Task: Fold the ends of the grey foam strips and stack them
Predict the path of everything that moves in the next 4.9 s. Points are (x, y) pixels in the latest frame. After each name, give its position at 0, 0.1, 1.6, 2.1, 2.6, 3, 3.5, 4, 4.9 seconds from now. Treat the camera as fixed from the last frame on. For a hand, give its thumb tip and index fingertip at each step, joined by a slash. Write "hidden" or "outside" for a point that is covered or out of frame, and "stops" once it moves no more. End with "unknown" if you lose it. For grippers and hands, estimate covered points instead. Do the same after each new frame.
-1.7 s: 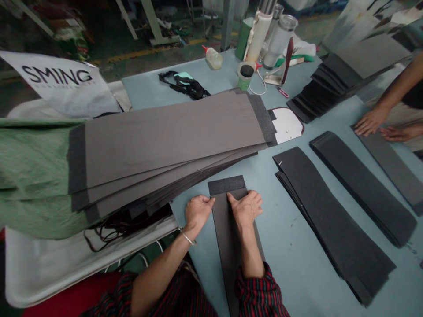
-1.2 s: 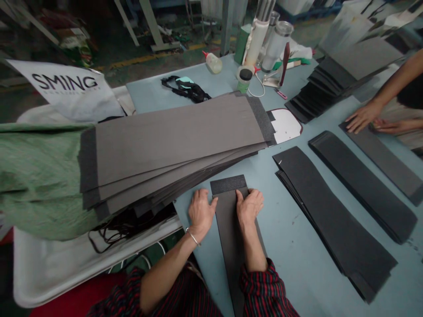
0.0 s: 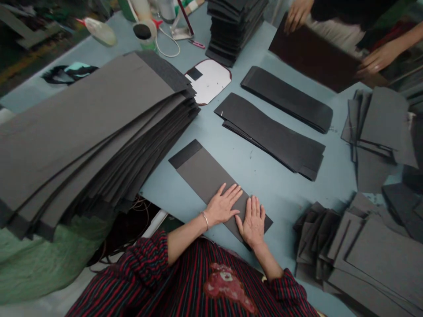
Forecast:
grey foam strip with black backing: (218, 189) (220, 191) (237, 192) (255, 151) (87, 148) (89, 126) stops
black leather strip: (271, 130) (271, 130) (271, 130) (271, 130) (271, 130) (278, 134) (281, 131) (250, 177) (239, 214)
left hand: (236, 205)/(238, 185) (223, 183)/(221, 163) (218, 190)/(211, 189) (197, 147)/(205, 114) (31, 80)/(42, 61) (224, 130)/(220, 132) (232, 101)/(227, 107) (201, 178)/(194, 177) (146, 231)/(145, 238)
right hand: (238, 214)/(249, 199) (239, 215)/(250, 199) (230, 194)/(226, 197) (285, 152)/(276, 147) (170, 134)/(172, 136) (261, 145)/(265, 137) (259, 142)/(269, 136) (252, 192)/(249, 187) (241, 232)/(237, 228)

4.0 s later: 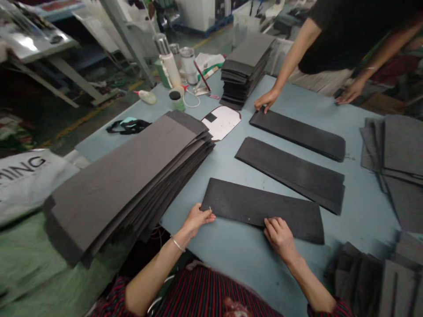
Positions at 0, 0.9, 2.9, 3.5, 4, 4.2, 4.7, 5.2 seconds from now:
black leather strip: (263, 210) (255, 247) hidden (241, 255) (237, 245) stops
grey foam strip: outside outside outside outside outside outside hidden (391, 297)
left hand: (215, 209)/(209, 208) (161, 265)/(160, 273) unknown
right hand: (267, 226)/(263, 220) (258, 275)/(254, 270) unknown

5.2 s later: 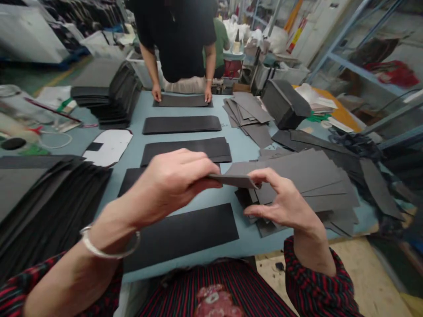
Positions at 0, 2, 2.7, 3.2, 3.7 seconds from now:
grey foam strip: (228, 180) (164, 255) (159, 258) (164, 259) (166, 256)
left hand: (217, 184)/(214, 180) (131, 249)/(124, 245) (123, 246)/(123, 241) (127, 247)/(123, 243) (128, 245)/(124, 241)
right hand: (244, 208)/(246, 181) (221, 216)/(220, 212) (218, 213)/(218, 218) (218, 215)/(219, 219) (219, 212)/(222, 218)

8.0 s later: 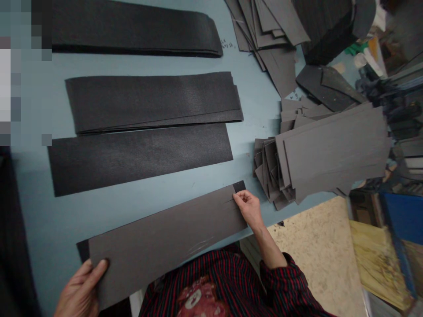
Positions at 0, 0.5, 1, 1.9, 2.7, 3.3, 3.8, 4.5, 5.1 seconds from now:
black leather strip: (169, 232) (169, 232) (169, 232) (169, 232) (169, 232) (169, 232) (169, 232) (169, 232) (177, 235)
grey foam strip: (171, 240) (174, 238) (178, 236) (185, 231) (186, 231) (183, 229) (176, 232) stops
left hand: (110, 260)/(106, 251) (111, 258)/(110, 248) (111, 260)/(113, 251) (109, 255)/(115, 249) (101, 253)/(108, 253) (107, 249)/(107, 257) (182, 234)/(179, 216) (186, 233)/(181, 214) (191, 224)/(184, 207)

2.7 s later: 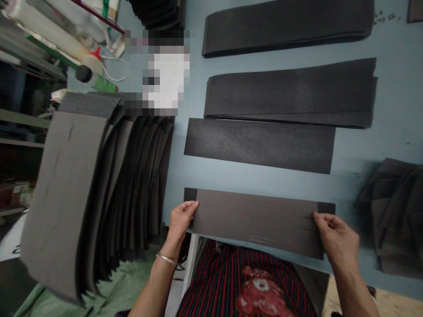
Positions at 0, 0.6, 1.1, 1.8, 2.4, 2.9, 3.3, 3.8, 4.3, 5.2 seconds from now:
black leather strip: (254, 220) (254, 220) (254, 220) (254, 220) (258, 223) (264, 223) (270, 220) (260, 223) (266, 223) (271, 225)
grey foam strip: (254, 222) (251, 219) (247, 218) (250, 219) (249, 219) (249, 214) (252, 211) (248, 213) (251, 211) (254, 214)
left hand: (198, 203)/(198, 204) (200, 201)/(196, 206) (251, 222)/(252, 206) (254, 223)/(255, 205) (261, 219)/(259, 201) (275, 196)/(274, 186) (305, 192)/(304, 188) (303, 190)/(300, 183) (305, 194)/(303, 184) (309, 203)/(307, 187)
right hand: (314, 213)/(316, 217) (316, 213)/(315, 217) (320, 214)/(318, 219) (326, 220)/(321, 222) (321, 214)/(317, 219) (337, 234)/(333, 223) (325, 244)/(326, 225) (330, 257)/(319, 248) (313, 230)/(313, 237) (314, 230)/(315, 238)

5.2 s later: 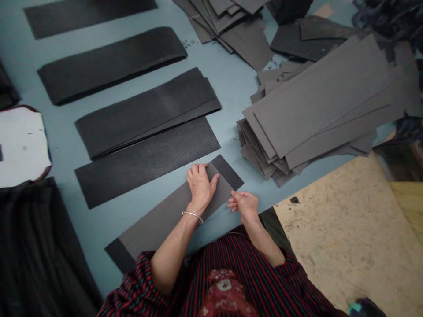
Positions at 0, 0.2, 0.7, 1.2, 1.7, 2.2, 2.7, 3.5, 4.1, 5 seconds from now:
black leather strip: (178, 214) (178, 212) (156, 222) (161, 221) (163, 223) (155, 230) (155, 228) (145, 230) (152, 223) (160, 224)
grey foam strip: (180, 213) (178, 211) (161, 220) (168, 216) (171, 217) (160, 228) (156, 229) (148, 230) (156, 222) (166, 218)
left hand: (215, 175)/(207, 165) (215, 175)/(207, 166) (163, 239)/(158, 236) (147, 251)/(148, 249) (142, 252)/(148, 248) (98, 265)/(106, 259) (112, 250)/(113, 252) (128, 231)/(103, 226) (125, 223)/(102, 218) (147, 260)/(147, 255)
right hand: (231, 190)/(234, 196) (230, 191)/(233, 196) (197, 188)/(202, 187) (162, 200)/(163, 186) (162, 201)/(168, 193) (114, 209)/(117, 201) (114, 208)/(119, 203) (117, 207)/(121, 203) (174, 202)/(176, 194) (180, 207)/(177, 189)

